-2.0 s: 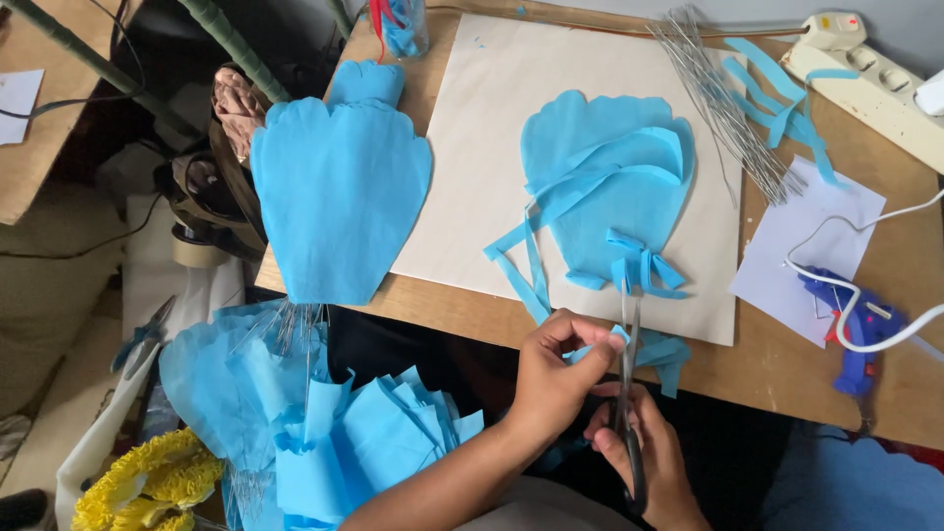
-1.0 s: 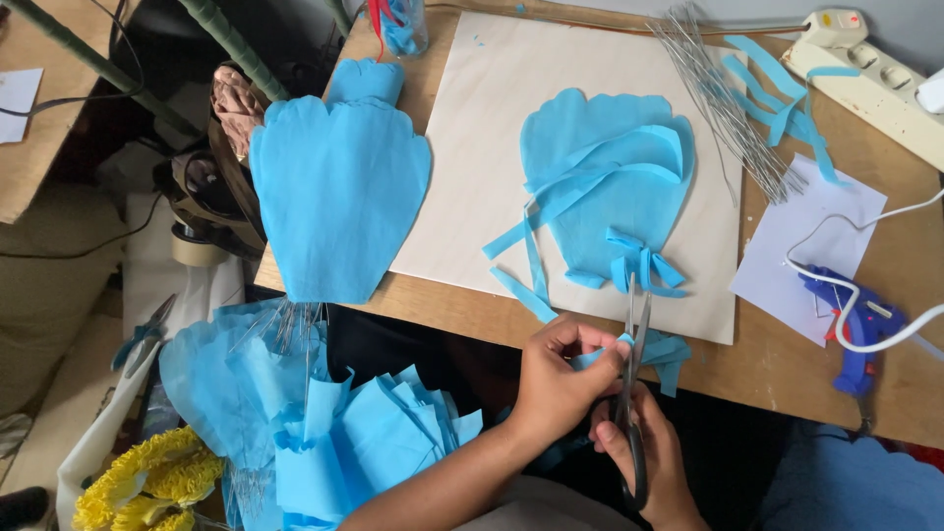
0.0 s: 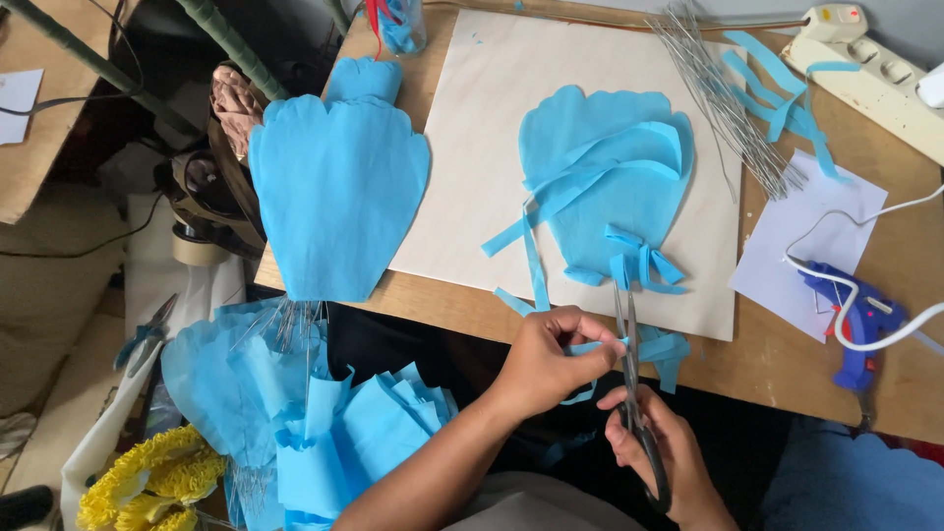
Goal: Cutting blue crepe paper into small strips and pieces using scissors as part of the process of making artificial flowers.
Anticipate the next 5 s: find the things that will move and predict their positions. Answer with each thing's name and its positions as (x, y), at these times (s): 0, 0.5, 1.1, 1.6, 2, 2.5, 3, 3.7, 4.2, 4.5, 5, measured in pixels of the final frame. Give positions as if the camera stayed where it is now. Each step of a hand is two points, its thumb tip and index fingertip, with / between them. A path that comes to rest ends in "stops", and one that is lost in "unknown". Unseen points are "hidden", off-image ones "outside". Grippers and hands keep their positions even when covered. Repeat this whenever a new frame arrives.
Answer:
black-handled scissors: (633, 395) (635, 395) (634, 400) (626, 403) (625, 400) (633, 403) (635, 405) (653, 417) (654, 412) (649, 414) (666, 412)
long blue paper strip: (588, 348) (589, 351) (586, 348) (581, 342) (581, 345) (578, 345) (580, 348) (573, 361) stops
left hand: (618, 348)/(614, 350) (624, 351)/(617, 353) (618, 343)/(611, 348) (612, 331)/(607, 339) (612, 332)/(612, 341) (606, 346)/(609, 346) (612, 351)/(611, 354) (603, 374)/(609, 372) stops
right hand: (609, 425)/(601, 409) (611, 426)/(605, 408) (611, 431)/(604, 410) (601, 431)/(595, 406) (599, 425)/(595, 410) (611, 436)/(605, 419) (613, 436)/(611, 421) (647, 457)/(648, 443) (644, 464)/(640, 439) (637, 458)/(641, 442) (657, 455)/(655, 444)

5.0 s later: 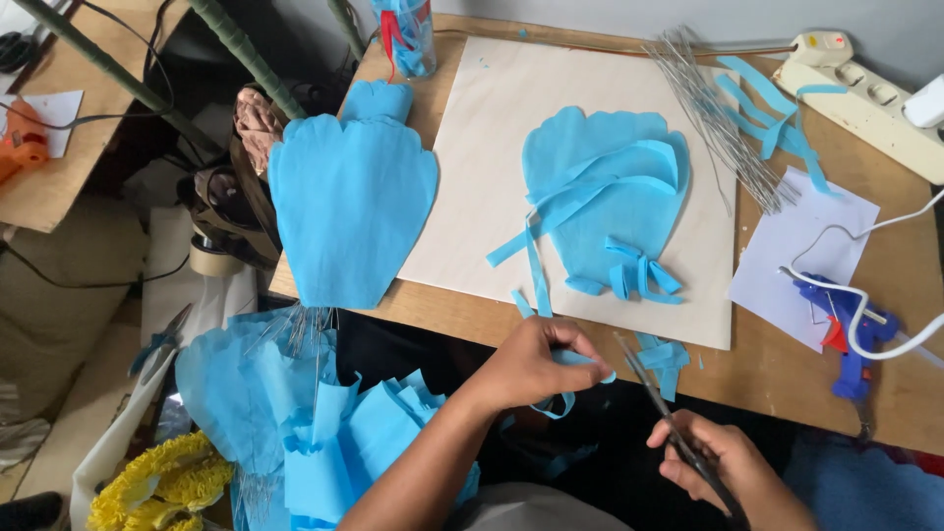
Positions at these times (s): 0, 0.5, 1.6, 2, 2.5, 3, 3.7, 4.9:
long blue paper strip: (572, 360) (551, 347) (578, 166) stops
long blue paper strip: (622, 248) (622, 248) (625, 242) (626, 207) (594, 405) (580, 422) (501, 378) (575, 371)
left hand: (607, 372)/(602, 375) (641, 310)/(661, 308) (625, 254)/(639, 248) (649, 209)/(662, 200) (618, 413)/(613, 401) (559, 411)/(561, 403) (400, 303)/(403, 297) (588, 371)/(565, 321)
right hand: (658, 461)/(656, 451) (681, 473)/(643, 450) (662, 451)/(638, 438) (672, 454)/(647, 441) (613, 422)/(641, 389) (617, 423)/(635, 393) (601, 441)/(618, 409) (621, 439)/(635, 400)

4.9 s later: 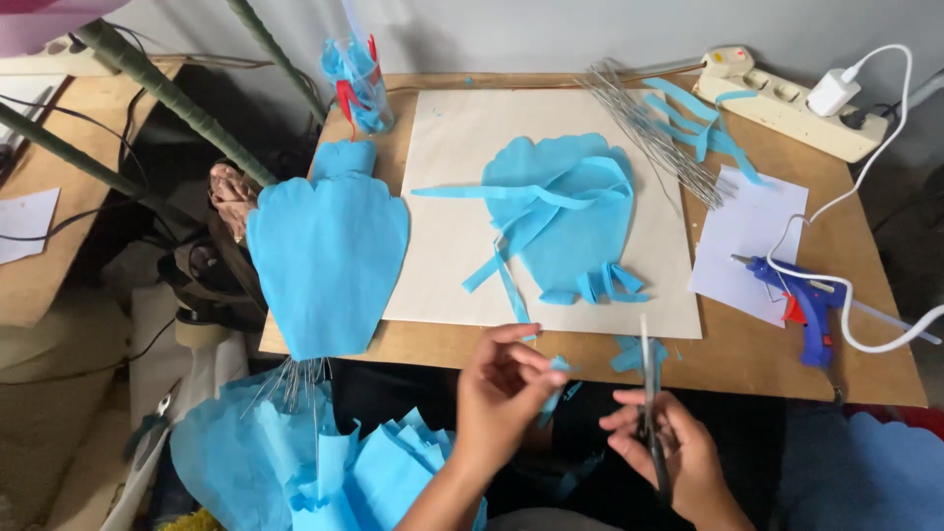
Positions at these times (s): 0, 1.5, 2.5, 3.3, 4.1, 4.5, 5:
black-handled scissors: (651, 413) (594, 411) (596, 411) (624, 422) (645, 434) (674, 437) (701, 449)
long blue paper strip: (555, 378) (566, 369) (567, 372) (548, 390) (558, 383) (552, 381) (583, 140)
left hand: (564, 375)/(537, 333) (559, 347)/(554, 355) (561, 346)/(560, 345) (557, 361)/(564, 359) (551, 373)/(557, 370) (546, 363)/(553, 362) (610, 114)/(608, 82)
right hand: (613, 438)/(619, 398) (584, 456)/(574, 424) (581, 446)/(575, 425) (618, 460)/(610, 439) (650, 479)/(638, 454) (676, 484)/(670, 465) (708, 496)/(689, 476)

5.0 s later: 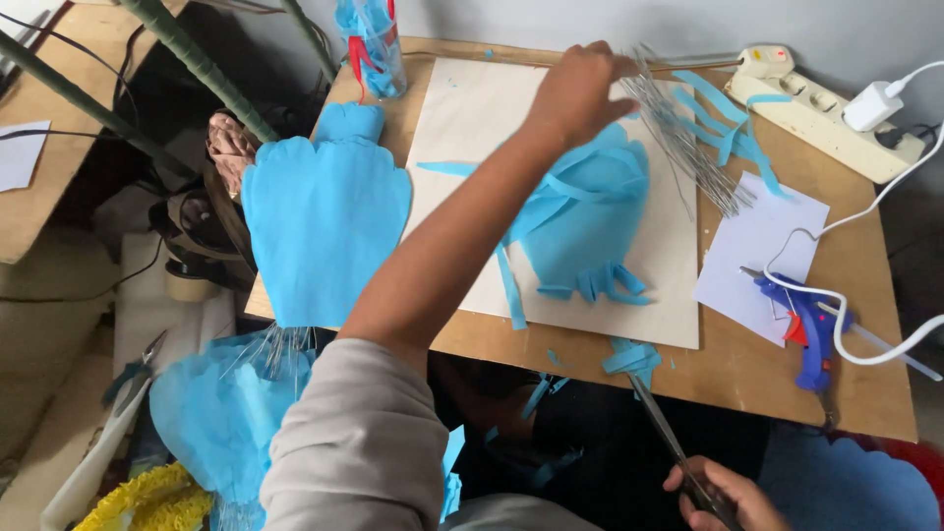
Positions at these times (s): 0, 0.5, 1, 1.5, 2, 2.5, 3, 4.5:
black-handled scissors: (681, 460) (687, 422) (636, 321) (636, 349) (639, 364) (686, 392) (717, 410) (578, 474)
long blue paper strip: (602, 130) (549, 161) (549, 161) (549, 161) (549, 161) (549, 161) (549, 161) hidden
long blue paper strip: (555, 291) (550, 284) (543, 349) (538, 403) (533, 423) (550, 437) (554, 437) (534, 459)
left hand: (635, 105)/(637, 70) (549, 287)/(547, 287) (561, 363)/(551, 345) (519, 416)/(515, 413) (505, 438)/(493, 445) (498, 431)/(499, 441) (487, 430)/(487, 433) (550, 434)/(552, 426)
right hand: (683, 507)/(666, 485) (679, 467)/(664, 443) (567, 360)/(598, 330) (573, 378)/(603, 351) (571, 393)/(602, 365) (622, 415)/(648, 392) (649, 434)/(677, 411) (547, 517)/(555, 463)

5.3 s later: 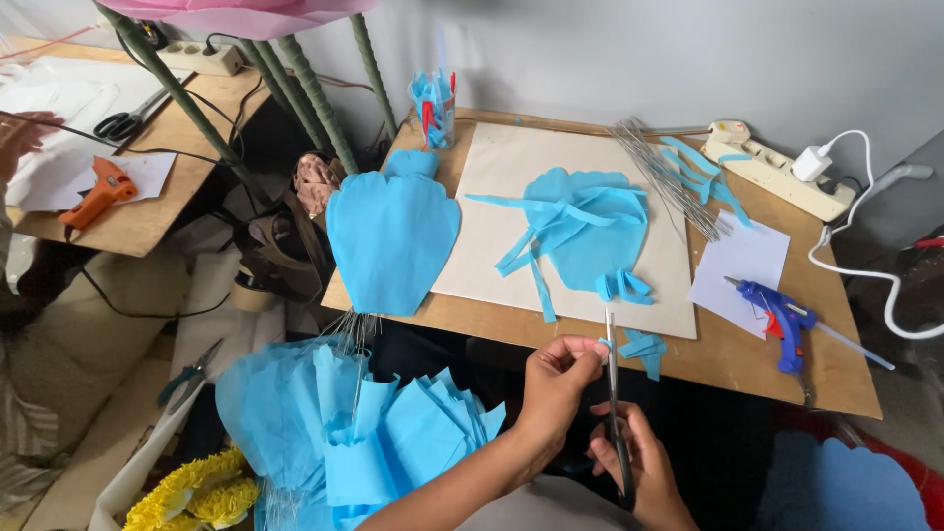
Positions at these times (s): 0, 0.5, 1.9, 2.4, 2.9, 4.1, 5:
black-handled scissors: (615, 413) (612, 413) (635, 413) (648, 421) (662, 428) (681, 413) (671, 316)
long blue paper strip: (599, 354) (594, 367) (576, 356) (569, 354) (570, 352) (545, 189) (545, 189)
long blue paper strip: (637, 285) (637, 285) (637, 285) (637, 285) (637, 285) (637, 275) (619, 330)
left hand: (601, 350)/(606, 348) (600, 343)/(600, 348) (599, 347)/(605, 344) (601, 354)/(603, 350) (600, 357)/(602, 349) (637, 284)/(641, 275) (632, 337)/(629, 330)
right hand: (593, 437)/(594, 411) (590, 437)/(592, 414) (620, 447)/(619, 429) (637, 461)/(636, 438) (657, 467)/(655, 442) (688, 439)/(676, 439) (630, 333)/(650, 315)

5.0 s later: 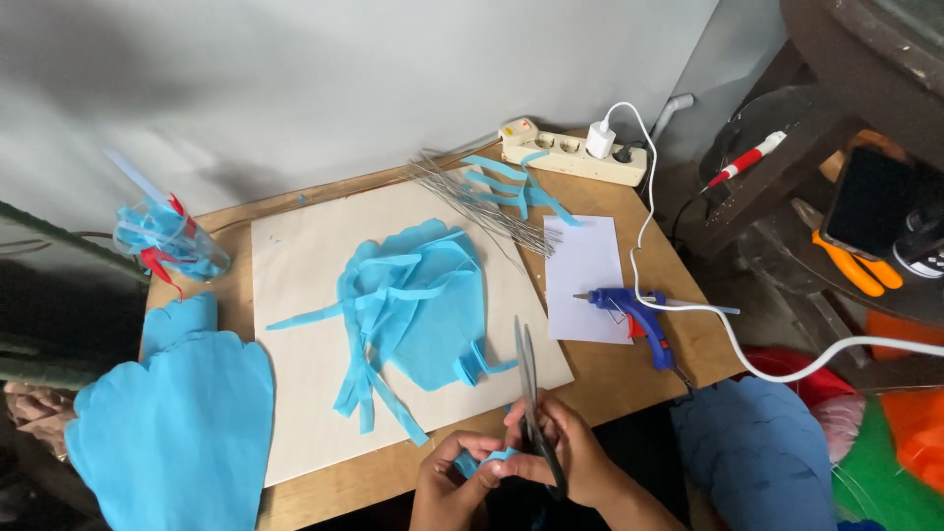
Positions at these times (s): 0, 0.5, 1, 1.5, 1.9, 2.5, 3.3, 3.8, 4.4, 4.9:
black-handled scissors: (533, 417) (556, 415) (522, 459) (525, 397) (527, 380) (518, 386) (490, 437) (488, 479) stops
long blue paper strip: (487, 460) (471, 442) (438, 466) (462, 504) (452, 526) (397, 509) outside (409, 476) (411, 467) (413, 468)
left hand: (504, 461)/(499, 445) (414, 419)/(417, 408) (394, 411)/(392, 424) (469, 449)/(458, 461) (383, 443)/(395, 451) (273, 491)/(260, 472) outside/(428, 528) (412, 449)/(415, 455) (413, 440)/(413, 447) (416, 438)/(415, 448)
right hand: (498, 466)/(512, 426) (519, 455)/(535, 421) (506, 492)/(516, 453) (485, 454)/(492, 414) (493, 434)/(500, 399) (492, 453)/(492, 410) (487, 498)/(477, 440) (488, 530)/(476, 484) (476, 527)/(465, 494) (478, 526)/(470, 498)

